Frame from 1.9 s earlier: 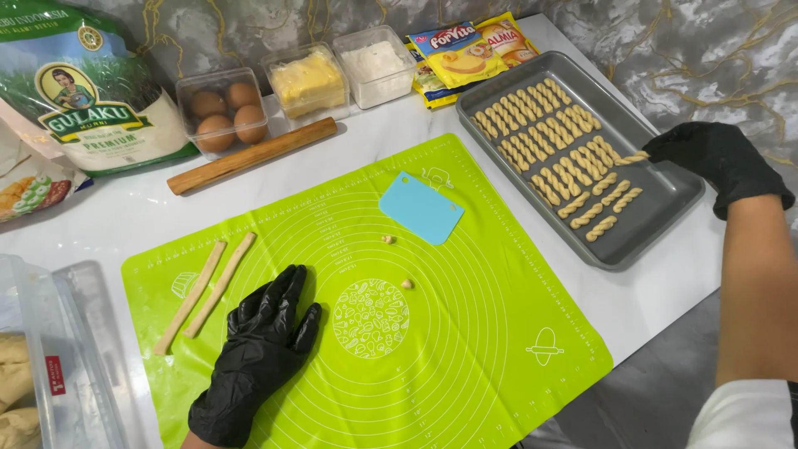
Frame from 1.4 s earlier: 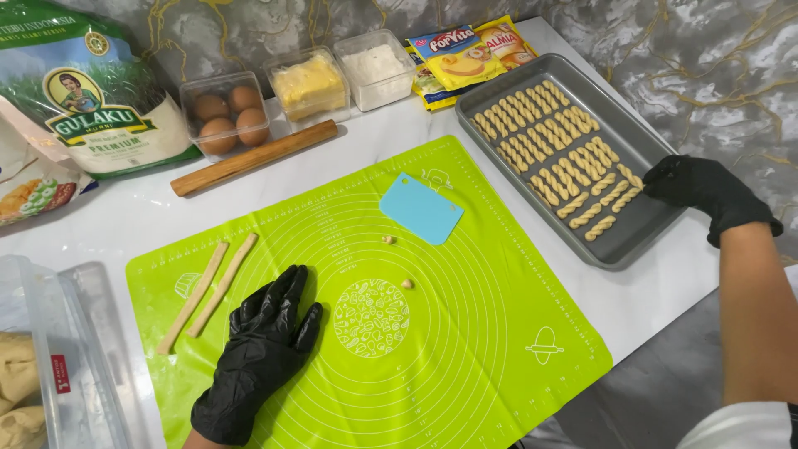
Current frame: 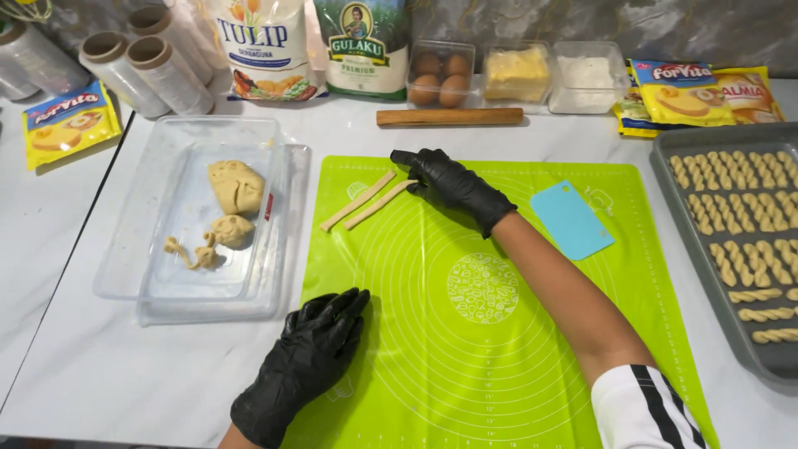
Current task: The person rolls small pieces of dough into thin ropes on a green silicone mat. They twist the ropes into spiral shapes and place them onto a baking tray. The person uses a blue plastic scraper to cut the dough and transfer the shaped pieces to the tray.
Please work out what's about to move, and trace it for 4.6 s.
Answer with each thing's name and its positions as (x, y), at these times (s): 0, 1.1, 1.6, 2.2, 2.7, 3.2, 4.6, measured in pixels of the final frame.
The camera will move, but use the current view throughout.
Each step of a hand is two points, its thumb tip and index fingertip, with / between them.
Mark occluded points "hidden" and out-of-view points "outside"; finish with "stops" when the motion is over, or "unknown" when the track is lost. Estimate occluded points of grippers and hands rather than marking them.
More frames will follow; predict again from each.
dough rope: (379, 203) (423, 269) (428, 268) (425, 288) (425, 290) hidden (435, 293)
left hand: (354, 328)/(365, 294) (357, 259)/(360, 238) (431, 326)/(429, 276) (422, 332)/(414, 279) (422, 325)/(413, 271) (445, 337)/(452, 284) (430, 407)/(429, 347)
right hand: (412, 185)/(393, 156) (483, 262)/(472, 244) (445, 340)/(436, 278) (452, 349)/(435, 277) (446, 343)/(427, 277) (450, 316)/(435, 260) (446, 274)/(431, 223)

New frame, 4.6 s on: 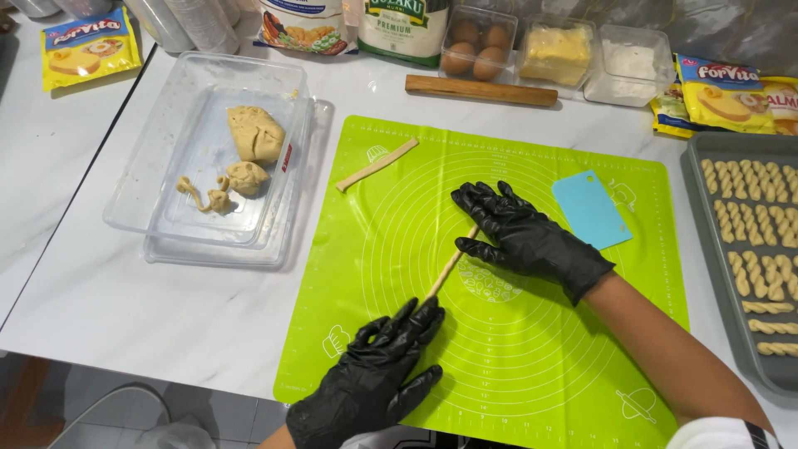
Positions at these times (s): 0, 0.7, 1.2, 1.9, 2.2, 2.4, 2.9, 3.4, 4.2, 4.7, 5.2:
dough rope: (451, 264) (449, 259) (456, 250) (489, 204) (496, 195) (504, 197) (503, 207) (493, 202) (485, 200) (468, 209) (473, 207)
left hand: (434, 375)/(440, 316) (445, 365)/(447, 308) (465, 311)/(483, 291) (482, 187)/(493, 166) (490, 172)/(502, 141) (472, 164)/(492, 146) (501, 223)/(513, 173) (498, 212)/(525, 181) (455, 213)/(467, 193) (436, 199)/(446, 188) (452, 241)/(461, 195)
right hand: (463, 248)/(454, 195) (467, 243)/(455, 200) (460, 201)/(451, 211) (500, 192)/(498, 164) (507, 190)/(498, 159) (517, 190)/(499, 163) (519, 197)/(517, 185) (531, 204)/(521, 183) (516, 202)/(505, 191) (498, 204)/(487, 199) (496, 211)/(482, 199)

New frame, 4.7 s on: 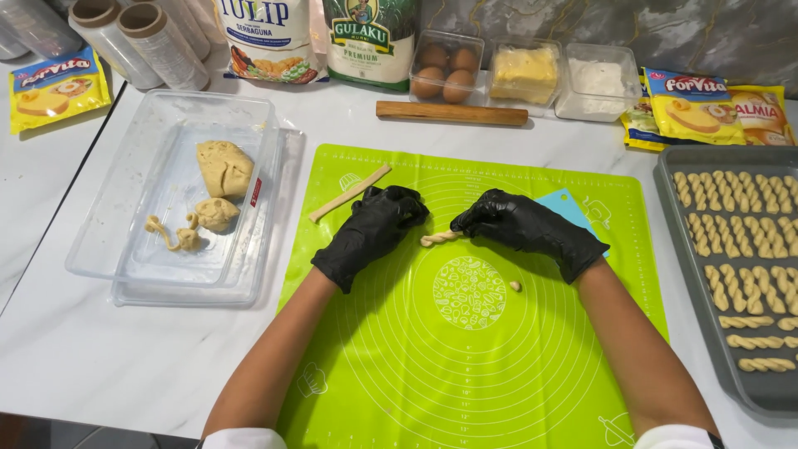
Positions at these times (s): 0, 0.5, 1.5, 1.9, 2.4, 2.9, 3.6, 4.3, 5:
dough rope: (440, 237) (446, 234) (450, 228) (450, 228) (449, 229) (447, 230) (444, 232) (429, 237) outside
blue plastic scraper: (567, 217) (567, 217) (567, 217) (553, 215) (480, 180) (465, 198) (578, 223) stops
left hand: (411, 225)/(421, 213) (425, 270)/(433, 222) (414, 271)/(430, 224) (419, 267)/(426, 225) (407, 274)/(428, 226) (406, 276)/(428, 226) (415, 268)/(423, 230) (414, 269)/(425, 222) (415, 271)/(427, 229)
right hand: (470, 231)/(459, 226) (468, 238)/(454, 226) (504, 253)/(486, 244) (548, 254)/(573, 228) (480, 210)/(478, 206) (470, 233)/(467, 181) (585, 232)/(599, 191) (446, 242)/(428, 215) outside

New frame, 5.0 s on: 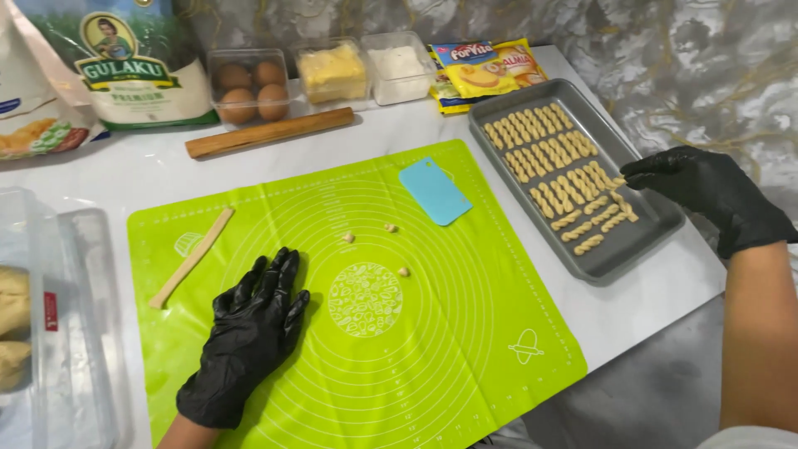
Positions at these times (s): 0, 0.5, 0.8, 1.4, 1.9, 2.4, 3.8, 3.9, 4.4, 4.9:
dough rope: (612, 185) (651, 187) (634, 180) (633, 195) (637, 200) hidden hidden hidden hidden hidden
dough rope: (193, 258) (193, 258) (193, 258) (193, 258) (193, 258) (193, 258) (297, 314) (301, 309) (301, 314) (296, 323)
left hand: (302, 303)/(296, 256) (301, 304)/(296, 256) (300, 303)/(296, 257) (300, 304)/(294, 257) (302, 302)/(294, 256) (303, 318)/(300, 280) (251, 342)/(222, 294) (276, 344)/(258, 301) (313, 365)/(289, 322) (311, 368)/(274, 324)
right hand: (640, 180)/(627, 174) (659, 168)/(663, 179) (642, 165)/(652, 186) (636, 208)/(648, 202) (514, 182)/(502, 175) (325, 255)/(310, 227) (346, 304)/(322, 276) (343, 323)/(312, 278) (328, 370)/(307, 306) (341, 383)/(302, 317)

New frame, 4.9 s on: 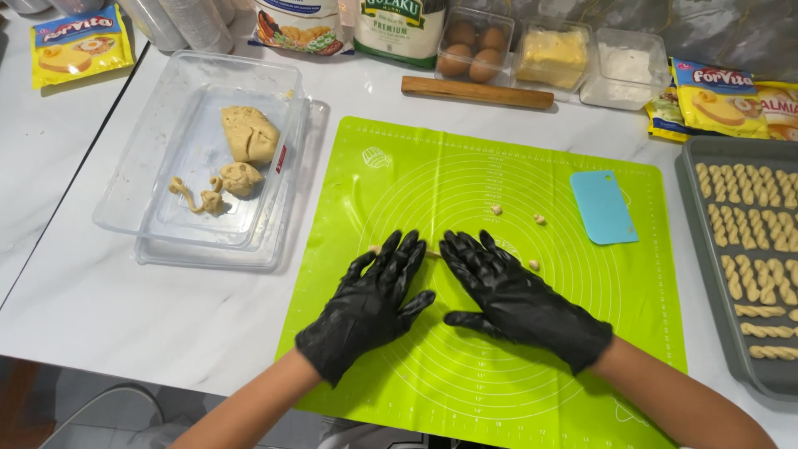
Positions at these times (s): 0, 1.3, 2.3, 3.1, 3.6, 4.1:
dough rope: (433, 253) (436, 266) (410, 267) (417, 263) (425, 257) (449, 233)
left hand: (429, 294)/(421, 242) (403, 324)/(407, 272) (360, 309)/(352, 258) (404, 374)/(390, 313) (432, 331)/(440, 319) (416, 229)/(431, 219)
right hand: (447, 321)/(443, 249) (474, 319)/(465, 256) (474, 291)/(469, 235) (457, 272)/(446, 216) (416, 200)/(428, 206) (471, 226)/(451, 184)

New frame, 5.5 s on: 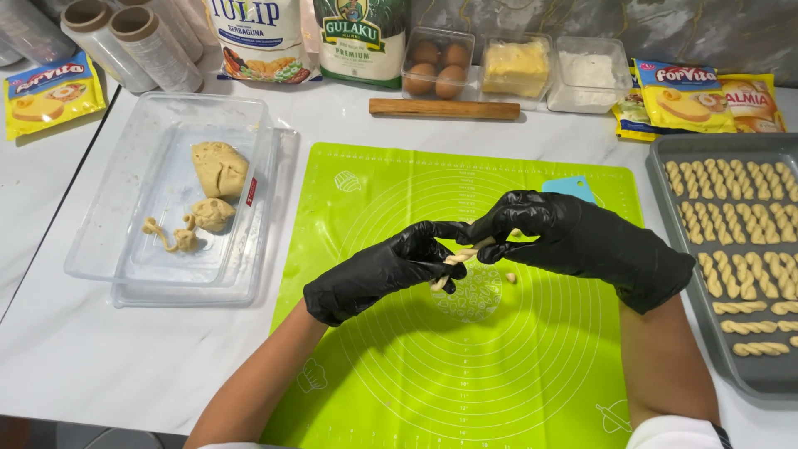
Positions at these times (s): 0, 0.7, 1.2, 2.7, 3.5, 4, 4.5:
dough rope: (455, 259) (443, 252) (418, 264) (421, 258) (428, 251) stops
blue plastic scraper: (570, 191) (570, 191) (570, 191) (570, 191) (546, 204) (547, 201) (408, 191)
left hand: (456, 270)/(472, 233) (417, 260)/(438, 226) (411, 258)/(416, 232) (398, 281)/(408, 250) (389, 284)/(400, 248) (387, 286)/(394, 246) (376, 293)/(400, 257)
right hand: (491, 256)/(470, 233) (483, 253)/(456, 237) (443, 261)/(428, 249) (447, 260)/(435, 248) (538, 252)/(552, 185) (537, 233)/(586, 217) (425, 212)/(434, 164)

